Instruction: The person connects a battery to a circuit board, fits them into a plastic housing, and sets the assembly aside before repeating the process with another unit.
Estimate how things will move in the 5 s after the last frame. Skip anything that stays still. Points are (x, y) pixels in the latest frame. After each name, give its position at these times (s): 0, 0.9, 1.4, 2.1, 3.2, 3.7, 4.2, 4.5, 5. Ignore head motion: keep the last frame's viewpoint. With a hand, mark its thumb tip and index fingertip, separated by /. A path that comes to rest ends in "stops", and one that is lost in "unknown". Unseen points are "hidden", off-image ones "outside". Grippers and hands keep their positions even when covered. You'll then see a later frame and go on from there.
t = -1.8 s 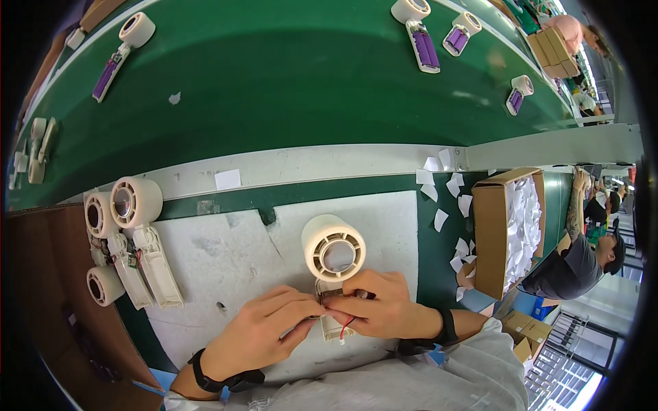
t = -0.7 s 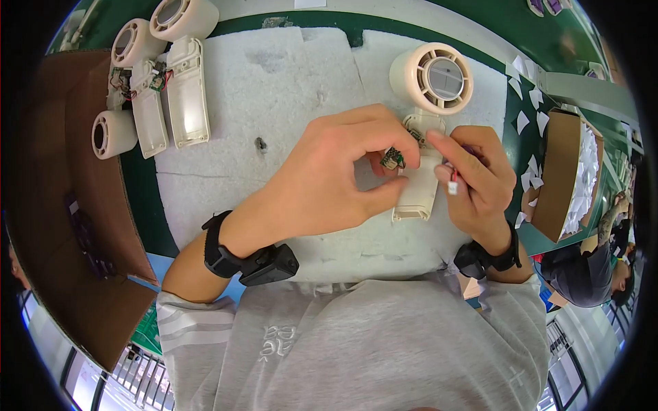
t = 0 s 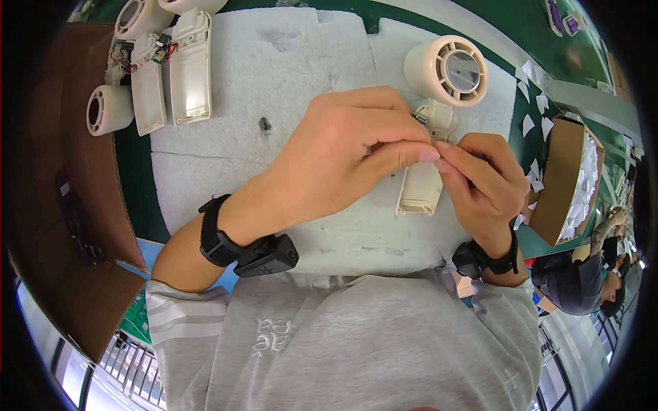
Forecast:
purple battery pack: (476, 160) (468, 172) (471, 171) (462, 166) (471, 163) (470, 166) (470, 166) (472, 163) (463, 167)
small green circuit board: (412, 147) (424, 142) (425, 144) (438, 139) (438, 133) (437, 134) (436, 130) (440, 129) (437, 140)
left hand: (420, 154)/(417, 146) (400, 156)/(434, 130) (403, 158)/(434, 139) (402, 147)/(439, 121) (403, 141)/(434, 123) (403, 140)/(438, 115) (411, 135)/(439, 117) (406, 128)/(438, 113) (413, 145)/(442, 133)
right hand: (432, 159)/(437, 140) (433, 156)/(437, 151) (435, 152)/(441, 152) (431, 153)/(452, 121) (443, 147)/(453, 121) (446, 146)/(451, 127) (447, 142)/(453, 126) (448, 138)/(455, 125) (442, 178)/(451, 138)

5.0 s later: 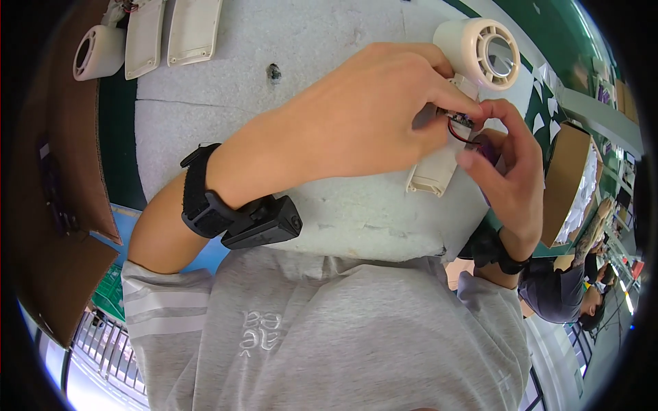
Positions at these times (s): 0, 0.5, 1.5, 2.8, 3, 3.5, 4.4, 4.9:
cream handheld fan housing: (463, 90) (447, 61) (451, 57) (448, 66) (448, 66) (446, 61) stops
purple battery pack: (486, 149) (475, 120) (474, 121) (469, 123) (470, 122) (479, 124) (481, 179) (469, 184)
small green circuit board: (459, 118) (440, 84) (444, 84) (442, 95) (441, 92) (434, 84) (436, 86) (447, 87)
white backing paper: hidden (488, 125) (492, 116) (480, 120) (496, 123) (526, 129) hidden hidden
left hand: (436, 118)/(467, 111) (422, 94)/(451, 79) (424, 90)/(465, 76) (414, 98)/(456, 87) (412, 94)/(454, 82) (408, 91)/(448, 77) (406, 91)/(448, 76) (418, 100)/(451, 79)
right hand: (456, 160)/(469, 120) (482, 133)/(498, 110) (494, 135)/(498, 127) (482, 132)/(485, 124) (483, 131)/(487, 128) (534, 134)/(532, 125) (480, 201)/(450, 100) (451, 223)/(457, 128)

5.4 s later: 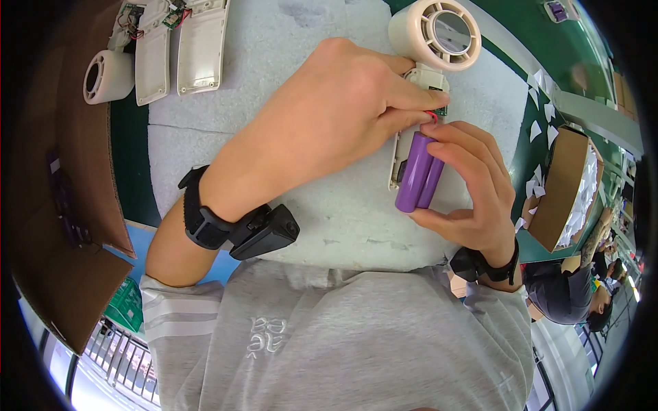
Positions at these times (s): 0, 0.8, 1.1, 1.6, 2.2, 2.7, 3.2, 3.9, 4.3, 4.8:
cream handheld fan housing: (429, 78) (432, 79) (433, 79) (432, 72) (536, 16) hidden hidden hidden hidden hidden
purple battery pack: (419, 173) (417, 157) (415, 153) (417, 147) (524, 26) (581, 32) stops
small green circuit board: (438, 107) (427, 107) (423, 107) hidden hidden hidden hidden hidden hidden hidden
cream handheld fan housing: hidden hidden hidden hidden hidden outside (475, 101) (470, 95) (459, 100) (459, 100)
purple battery pack: hidden hidden hidden hidden hidden hidden hidden hidden (334, 34) (498, 139)
small green circuit board: hidden hidden hidden hidden hidden outside (447, 104) (432, 103) (457, 110) (430, 112)
left hand: (409, 114)/(439, 96) (427, 128)/(435, 99) (422, 140)/(436, 110) (416, 138)/(435, 98) (436, 113)/(445, 80) (92, 79)/(87, 67) (73, 175)/(66, 179) (62, 201)/(59, 201) (151, 178)/(151, 166) (424, 122)/(447, 101)
right hand: (418, 199)/(427, 145) (421, 185)/(431, 151) (413, 183)/(443, 142) (413, 177)/(432, 108) (521, 46)/(548, 17) outside (478, 20)/(508, 60) (493, 95)/(497, 79) (479, 146)/(551, 111) (477, 125)/(488, 112)

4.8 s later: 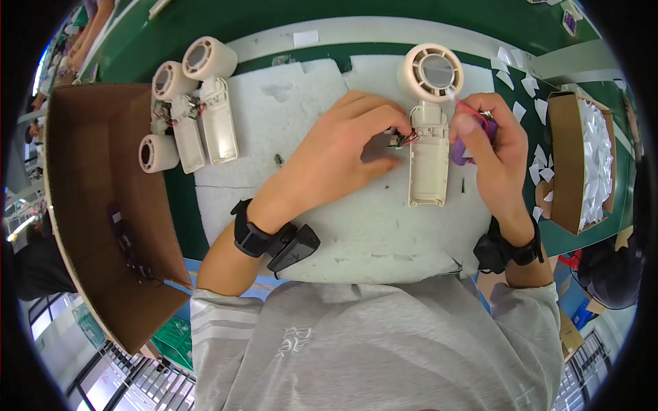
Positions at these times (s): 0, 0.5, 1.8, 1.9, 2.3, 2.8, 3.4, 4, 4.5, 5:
purple battery pack: (472, 140) (459, 159) (467, 162) (461, 162) (466, 166) (461, 164) (459, 161) (452, 158) (455, 153) (456, 165)
small green circuit board: (397, 139) (407, 145) (400, 151) (398, 148) (393, 144) (401, 138) (408, 142) (420, 141) (426, 137) (417, 143)
left hand: (396, 149)/(406, 124) (399, 159)/(414, 142) (413, 169)/(408, 150) (414, 168)/(405, 150) (408, 160)/(407, 145) (389, 162)/(412, 133) (391, 158)/(410, 132) (391, 152)/(413, 124) (393, 148)/(412, 132) (392, 154)/(416, 126)
right hand: (447, 135)/(455, 117) (426, 153)/(431, 141) (439, 149)/(426, 128) (434, 151)/(420, 131) (429, 156)/(427, 141) (425, 162)/(422, 151) (425, 156)/(424, 148) (421, 150)/(429, 123) (425, 145)/(434, 118) (429, 152)/(437, 138)

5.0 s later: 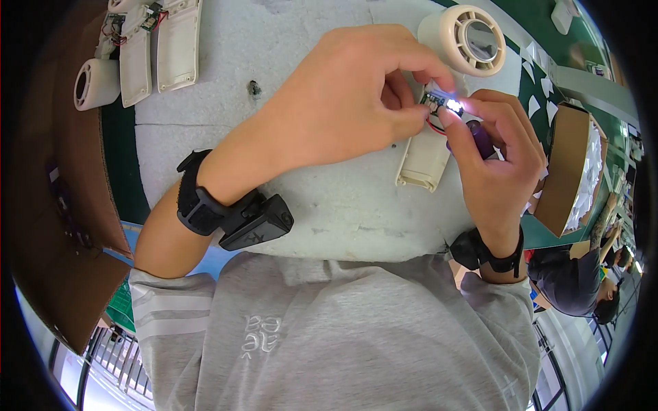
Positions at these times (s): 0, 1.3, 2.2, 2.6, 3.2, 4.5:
cream handheld fan housing: (449, 80) (448, 82) (450, 79) (429, 48) (424, 50) (422, 44)
purple battery pack: (478, 140) (485, 139) (475, 152) (466, 106) (459, 105) (471, 109)
small green circuit board: (442, 102) (451, 101) (442, 105) (421, 75) (419, 73) (420, 68)
left hand: (407, 107)/(445, 82) (427, 100)/(457, 91) (419, 113)/(459, 102) (401, 87)/(434, 66) (396, 84)/(431, 62) (400, 81)/(433, 59)
right hand: (448, 116)/(465, 103) (458, 114)/(467, 99) (456, 171)/(464, 109) (476, 129)/(488, 115) (470, 120)/(480, 114) (511, 136)/(531, 91)

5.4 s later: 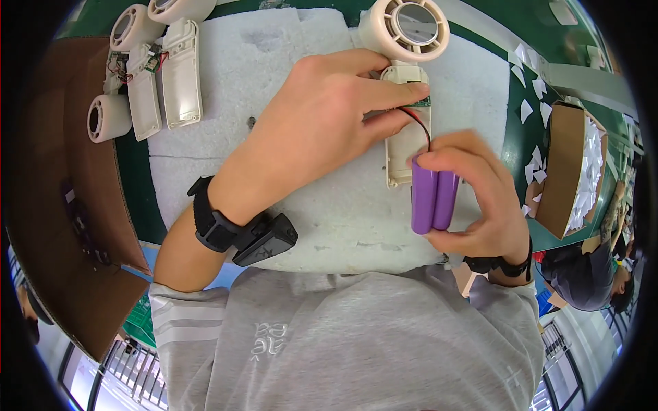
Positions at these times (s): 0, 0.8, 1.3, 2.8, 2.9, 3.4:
cream handheld fan housing: (405, 74) (404, 73) (400, 77) outside outside outside
purple battery pack: (434, 193) (412, 159) (410, 155) outside outside outside
left hand: (386, 120)/(419, 89) (398, 112)/(418, 95) (410, 111)/(418, 97) (392, 90)/(400, 32) (390, 85)/(396, 28) (398, 82)/(406, 52)
right hand: (431, 235)/(412, 159) (410, 191)/(416, 141) (419, 181)/(422, 147) (427, 36)/outside (438, 4)/outside outside

